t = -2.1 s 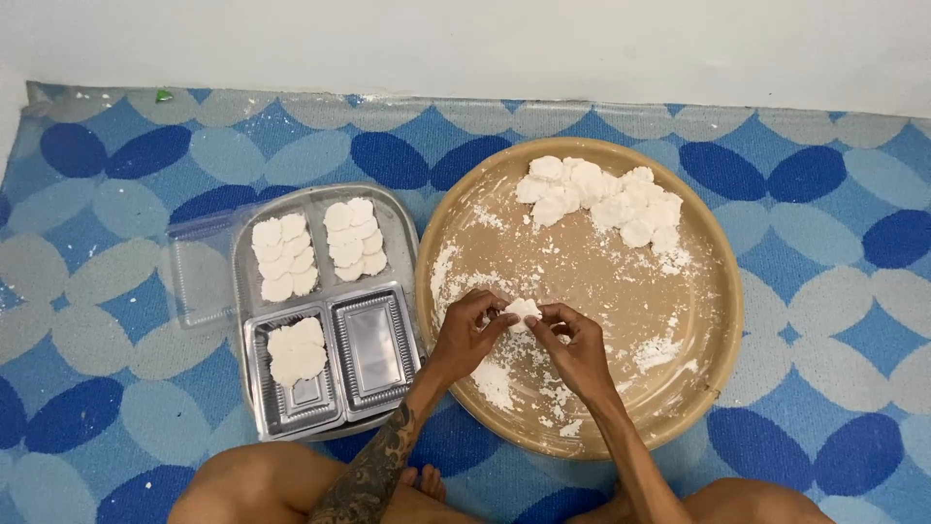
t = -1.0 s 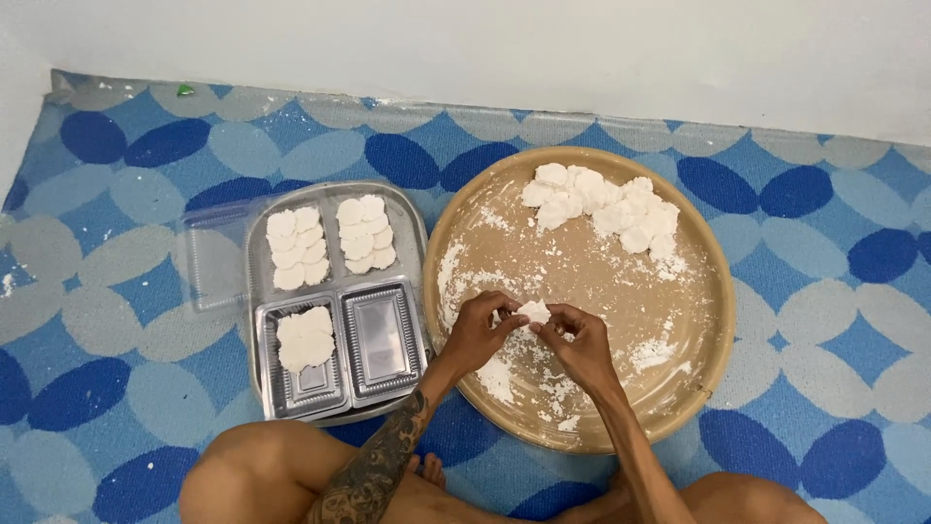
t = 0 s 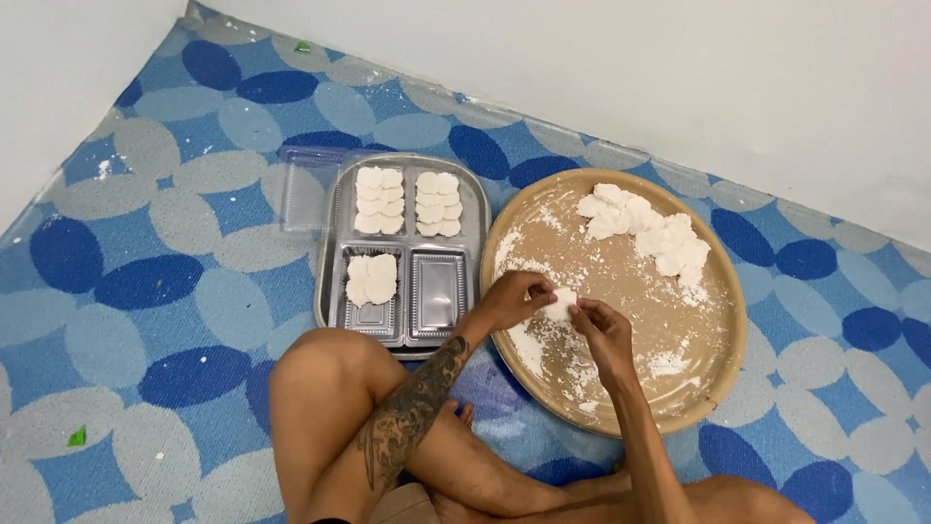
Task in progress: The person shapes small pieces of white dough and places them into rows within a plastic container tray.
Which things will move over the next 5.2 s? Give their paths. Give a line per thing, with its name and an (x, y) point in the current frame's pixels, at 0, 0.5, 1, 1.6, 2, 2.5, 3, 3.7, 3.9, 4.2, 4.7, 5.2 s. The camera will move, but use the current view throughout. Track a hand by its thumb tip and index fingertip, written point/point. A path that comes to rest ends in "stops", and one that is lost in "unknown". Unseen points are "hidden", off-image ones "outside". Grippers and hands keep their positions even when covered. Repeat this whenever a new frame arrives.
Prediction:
small white dough piece: (560, 303) (480, 240) (378, 256) (367, 287) (367, 285) (369, 285) (393, 294) stops
left hand: (553, 301)/(550, 297) (468, 242)/(465, 234) (361, 265)/(359, 262) (353, 282)/(352, 270) (346, 282)/(357, 272) (340, 285)/(356, 274) (356, 314)/(365, 261) (545, 272)/(541, 257) (583, 274)/(585, 255) (635, 292)/(649, 270) (658, 300)/(678, 273) (602, 320)/(613, 301)
right hand: (569, 309)/(572, 305) (482, 244)/(487, 238) (386, 266)/(386, 259) (379, 290)/(376, 277) (380, 321)/(375, 288) (380, 319)/(376, 287) (399, 311)/(399, 284) (587, 292)/(588, 274) (634, 299)/(638, 280) (675, 291)/(688, 286) (670, 289)/(689, 289) (676, 299)/(681, 294)

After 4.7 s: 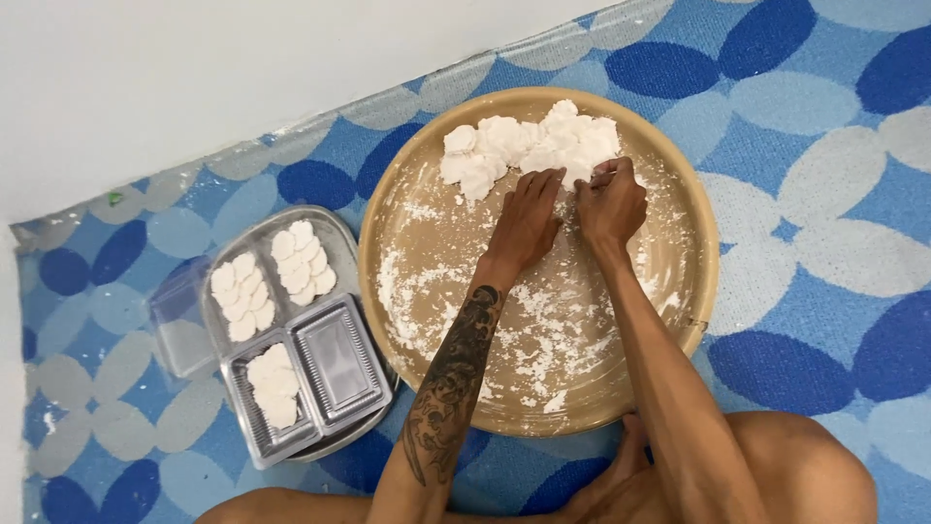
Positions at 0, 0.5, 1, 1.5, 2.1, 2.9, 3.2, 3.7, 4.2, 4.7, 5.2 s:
small white dough piece: (577, 179) (563, 202) (459, 312) (435, 344) (476, 366) (522, 336) (528, 312) (539, 288) (541, 285) (517, 295) (468, 333)
left hand: (555, 221)/(562, 174) (450, 321)/(456, 287) (397, 346)/(394, 323) (399, 351)/(403, 336) (422, 385)/(426, 356) (467, 447)/(471, 400) (489, 417)/(491, 357) (466, 347)/(447, 295) (508, 381)/(495, 325) (474, 365)/(451, 322) (410, 339)/(405, 327)
right hand: (579, 187)/(600, 175) (570, 212)/(574, 202) (471, 313)/(462, 304) (464, 371)/(431, 353) (501, 373)/(475, 348) (531, 349)/(532, 324) (538, 330)/(540, 302) (541, 304)/(550, 282) (543, 297)/(553, 275) (520, 305)/(529, 282) (480, 344)/(476, 335)

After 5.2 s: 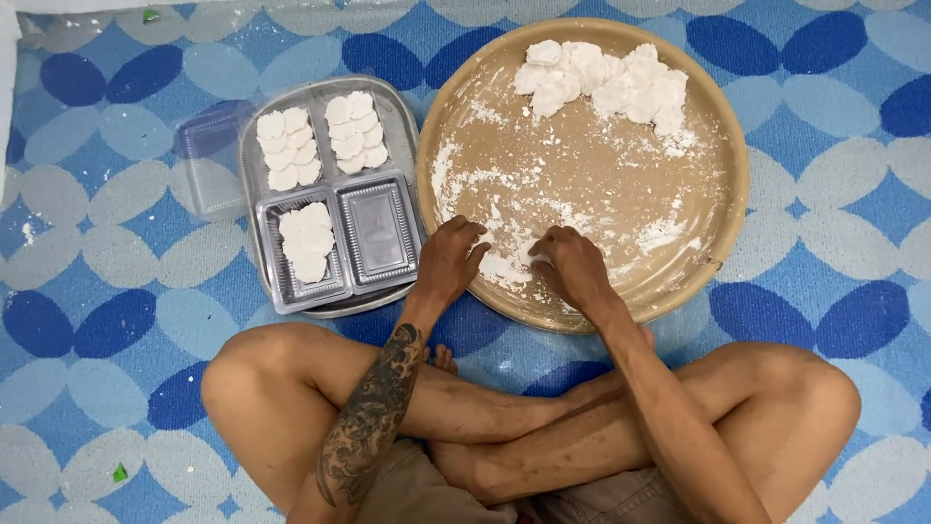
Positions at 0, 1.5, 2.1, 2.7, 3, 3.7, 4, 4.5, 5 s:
small white dough piece: (529, 256) (495, 252) (501, 251) (514, 231) (516, 230) (519, 223) stops
left hand: (488, 247)/(484, 236) (475, 246)/(478, 237) (498, 258)/(493, 249) (509, 232)/(506, 235) (512, 232)/(508, 236) (516, 226)/(509, 226) stops
right hand: (539, 267)/(536, 259) (510, 267)/(503, 253) (510, 268)/(511, 246) (517, 239)/(520, 237) (522, 236)/(525, 238) (520, 233)/(527, 226) (523, 234)/(527, 229) (520, 230)/(524, 227) (521, 225)/(525, 223)

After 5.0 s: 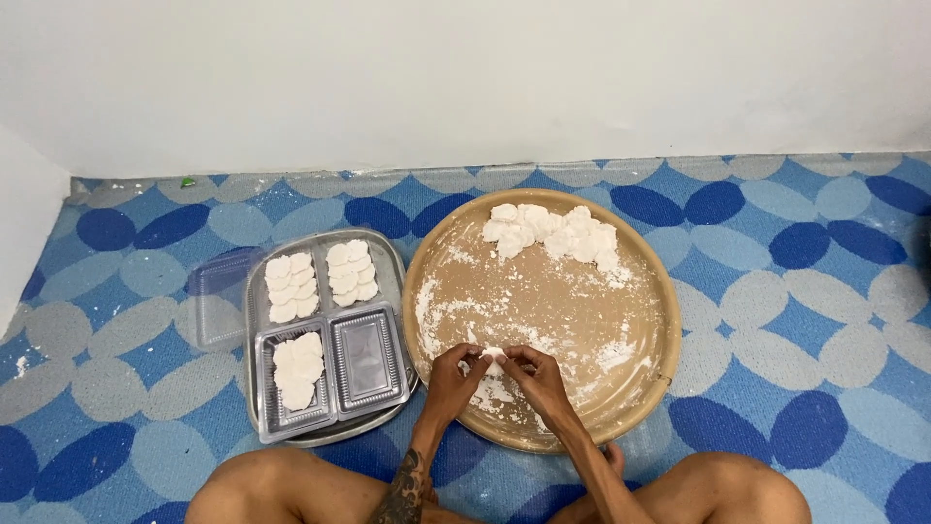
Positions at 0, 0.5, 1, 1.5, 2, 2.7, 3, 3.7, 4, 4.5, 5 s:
small white dough piece: (493, 355) (495, 354) (496, 356) (492, 348) (491, 345) (482, 340) (489, 342) stops
left hand: (490, 359)/(485, 357) (490, 361)/(488, 356) (488, 359)/(488, 355) (488, 358)/(485, 346) (490, 356)/(485, 357) (476, 343)/(473, 319) (490, 354)/(481, 358) (487, 351)/(483, 346) stops
right hand: (495, 362)/(499, 360) (499, 361)/(499, 355) (500, 357)/(499, 355) (500, 359)/(500, 356) (496, 357)/(500, 344) (503, 344)/(498, 331) (495, 354)/(498, 344) (493, 352)/(499, 345) (495, 353)/(501, 350) stops

